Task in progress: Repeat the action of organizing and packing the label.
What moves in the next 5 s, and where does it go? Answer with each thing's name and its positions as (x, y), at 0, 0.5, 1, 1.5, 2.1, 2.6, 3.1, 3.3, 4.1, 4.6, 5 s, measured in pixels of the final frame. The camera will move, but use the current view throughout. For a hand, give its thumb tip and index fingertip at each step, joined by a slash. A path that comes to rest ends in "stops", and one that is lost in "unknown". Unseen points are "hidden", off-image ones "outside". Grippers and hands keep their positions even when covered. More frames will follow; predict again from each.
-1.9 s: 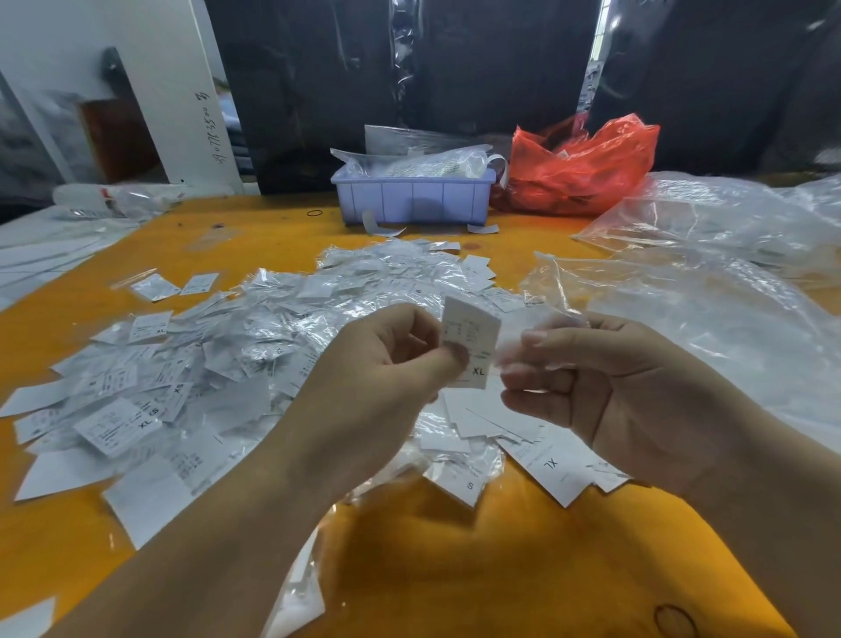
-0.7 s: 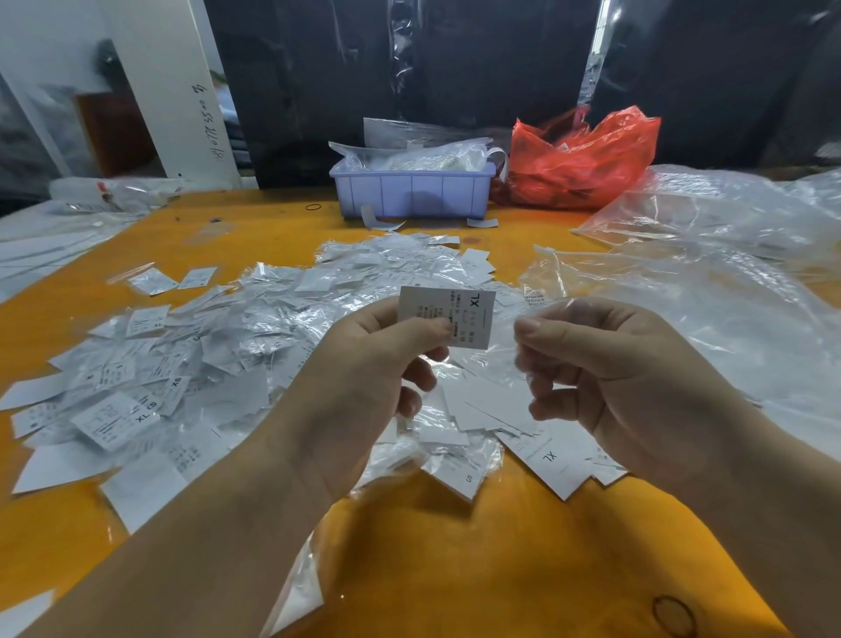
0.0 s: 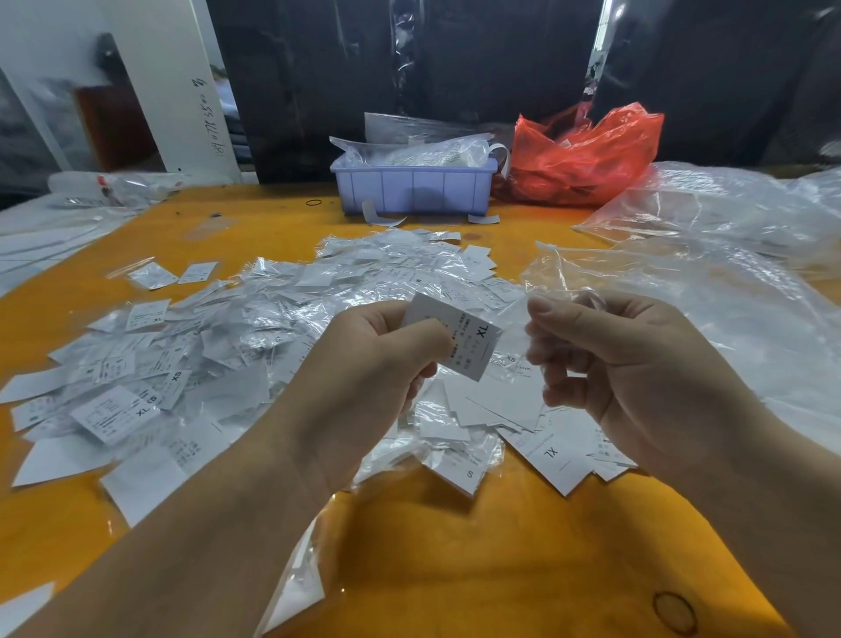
white XL size label: (452, 335) (452, 332) (451, 331) (447, 330) (441, 328) (445, 327) (443, 327) (446, 327) (462, 327) (503, 345) (508, 345)
small clear plastic bag: (562, 324) (550, 337) (558, 333) (548, 325) (540, 325) (548, 328) (548, 327) (547, 328) (547, 341) (526, 343) (512, 345)
left hand: (448, 340)/(483, 335) (448, 340)/(479, 338) (447, 339)/(477, 335) (440, 337)/(470, 337) (438, 337)/(466, 340) (444, 335)/(478, 334) (438, 335)/(472, 336) (443, 338)/(482, 336) (457, 332)/(480, 328) (482, 351)/(523, 362) (477, 338)/(492, 370)
right hand: (534, 313)/(534, 346) (518, 348)/(509, 350) (526, 324)/(529, 355) (541, 313)/(537, 351) (539, 311)/(539, 351) (531, 322)/(536, 350) (530, 318)/(536, 351) (529, 319)/(532, 350) (510, 349)/(498, 348) (513, 354)/(490, 345) (507, 369)/(483, 334)

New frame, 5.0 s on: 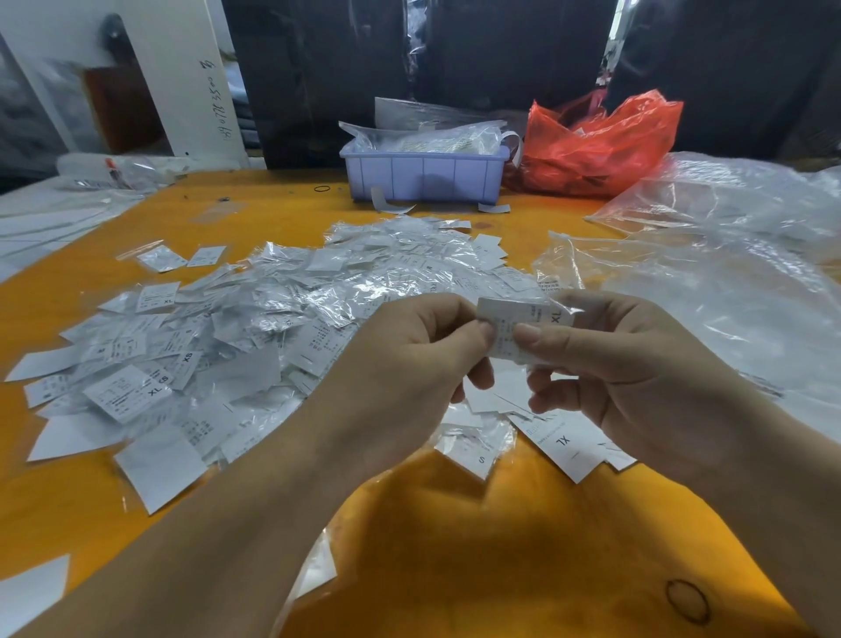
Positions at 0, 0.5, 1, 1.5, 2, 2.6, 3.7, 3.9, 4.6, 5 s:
white XL size label: (524, 330) (512, 324) (506, 317) (507, 316) (523, 333) (511, 337) (505, 346) (501, 352) hidden hidden
small clear plastic bag: (528, 330) (512, 322) (506, 316) (507, 316) (523, 332) (511, 336) (505, 345) (501, 350) hidden hidden
left hand: (493, 323)/(509, 355) (488, 285)/(494, 340) (509, 320)/(505, 338) (508, 360)/(515, 359) (525, 367)/(534, 375) (531, 336)/(500, 365) (473, 314)/(468, 310) (499, 335)/(485, 327) (484, 360)/(476, 330) (523, 391)/(522, 381)
right hand: (525, 353)/(497, 320) (528, 342)/(526, 347) (530, 357)/(521, 339) (536, 342)/(520, 350) (532, 327)/(516, 327) (524, 330)/(534, 327) (533, 340)/(514, 339) (525, 340)/(514, 319) (541, 436)/(574, 392) (558, 386)/(553, 386)

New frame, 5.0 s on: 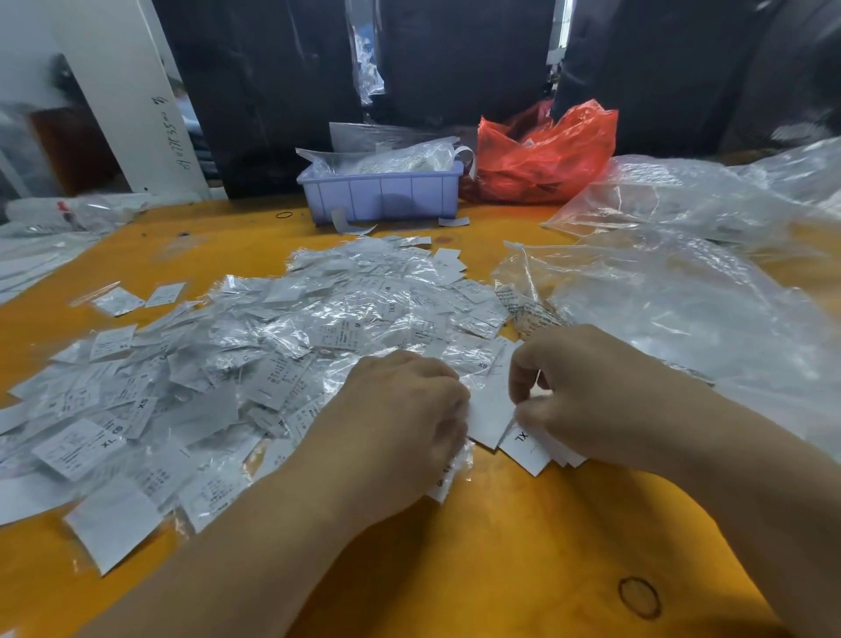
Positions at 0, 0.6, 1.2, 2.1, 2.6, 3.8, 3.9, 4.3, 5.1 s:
white S size label: hidden (465, 390) (485, 368) (488, 374) (482, 385) (442, 363) (441, 354) (436, 350) (424, 342)
small clear plastic bag: hidden hidden hidden hidden hidden (518, 266) (500, 256) (491, 296) (494, 331)
left hand: (478, 405)/(478, 394) (461, 378)/(464, 384) (464, 368)/(481, 371) (461, 391)/(499, 378) (449, 378)/(478, 378) (428, 359)/(440, 362) (426, 349)/(435, 357) (413, 329)/(428, 335) (415, 354)/(435, 351)
right hand: (513, 396)/(508, 397) (543, 327)/(542, 348) (544, 349)/(567, 345) (528, 388)/(563, 367) (544, 307)/(580, 288) (520, 306)/(520, 261) (506, 302)/(501, 280) (506, 324)/(491, 277) (502, 341)/(476, 301)

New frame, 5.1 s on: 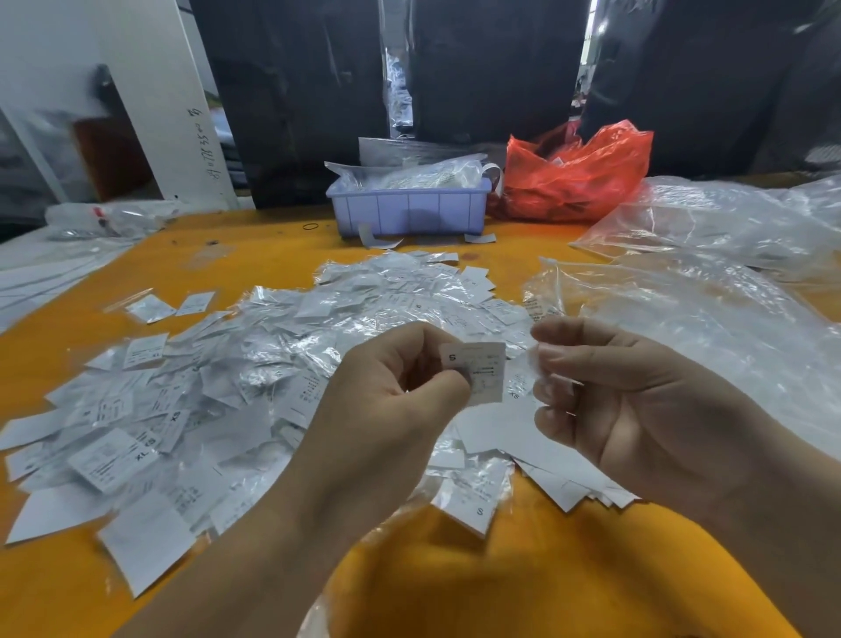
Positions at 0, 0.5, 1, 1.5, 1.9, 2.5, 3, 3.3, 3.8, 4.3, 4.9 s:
white S size label: (473, 372) (489, 411) (505, 426) (492, 412) (480, 396) (508, 366) (536, 381) (529, 387) (422, 319) hidden hidden
small clear plastic bag: (547, 364) (582, 319) (555, 339) (549, 346) (548, 368) (531, 354) (538, 369) (529, 381) (425, 315) hidden hidden
left hand: (464, 385)/(484, 383) (500, 412)/(502, 412) (525, 412)/(522, 423) (508, 396)/(511, 413) (496, 382)/(499, 400) (468, 390)/(500, 388) (490, 384)/(505, 347) (490, 370)/(504, 387) (425, 329)/(417, 346) (406, 391)/(437, 370) (500, 425)/(505, 429)
right hand: (559, 377)/(526, 331) (564, 355)/(527, 333) (551, 349)/(558, 360) (543, 368)/(559, 377) (521, 398)/(502, 389) (537, 377)/(500, 376) (511, 426)/(476, 398) (487, 441)/(460, 419) (504, 426)/(495, 409) (519, 399)/(515, 397) (586, 380)/(596, 383)

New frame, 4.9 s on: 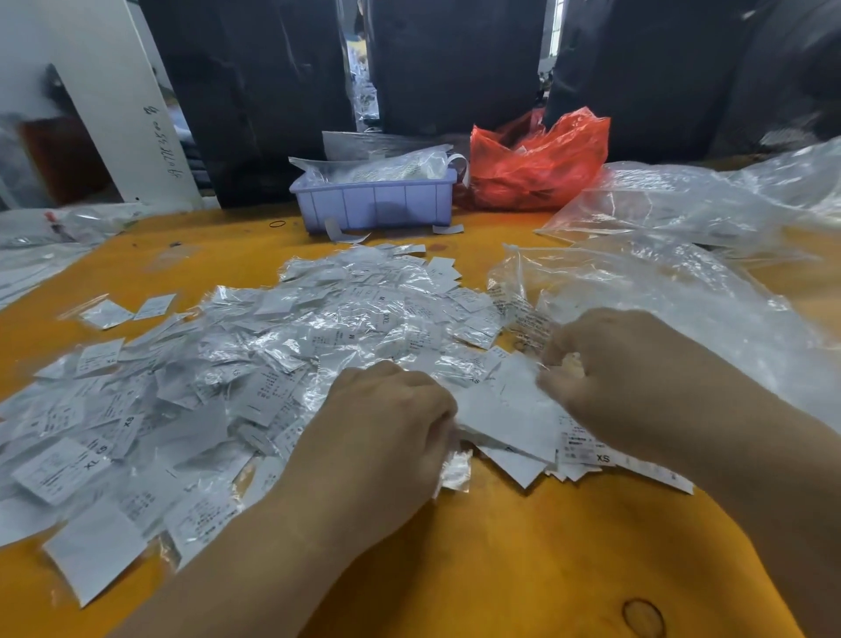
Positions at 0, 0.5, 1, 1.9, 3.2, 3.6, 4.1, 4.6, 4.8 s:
white XXL size label: hidden hidden hidden hidden (415, 344) (414, 341) (384, 324) (381, 306) (389, 302)
small clear plastic bag: hidden hidden hidden (507, 317) (503, 321) (508, 328) (495, 349) (477, 382) (465, 412)
left hand: (457, 408)/(463, 412) (440, 416)/(452, 422) (459, 413)/(482, 354) (460, 392)/(471, 390) (401, 354)/(427, 347) (406, 344)/(419, 343) (394, 337)/(405, 326) (386, 337)/(405, 301) (395, 333)/(416, 305)
right hand: (540, 360)/(552, 363) (511, 391)/(545, 334) (506, 385)/(553, 374) (516, 317)/(510, 276) (501, 330)/(476, 319) (490, 353)/(475, 344) (476, 377)/(460, 358) (456, 401)/(458, 397) (435, 408)/(442, 421)

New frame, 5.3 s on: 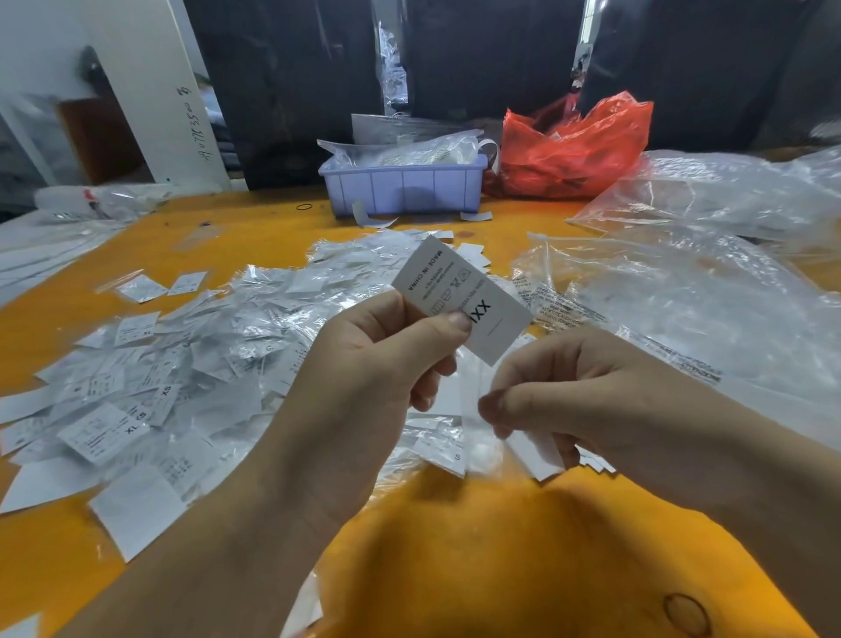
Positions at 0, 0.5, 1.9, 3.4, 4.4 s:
white XXL size label: (461, 300) (462, 304) (473, 312) (468, 304) (481, 318)
small clear plastic bag: (506, 425) (503, 425) (526, 421) (536, 420) (545, 433)
left hand: (462, 325)/(480, 323) (466, 323)/(485, 329) (474, 332)/(494, 328) (479, 338)/(500, 322) (488, 358)/(515, 341)
right hand: (484, 428)/(495, 452) (483, 432)/(492, 446) (494, 400)/(491, 426) (505, 385)/(506, 420) (506, 381)/(509, 429)

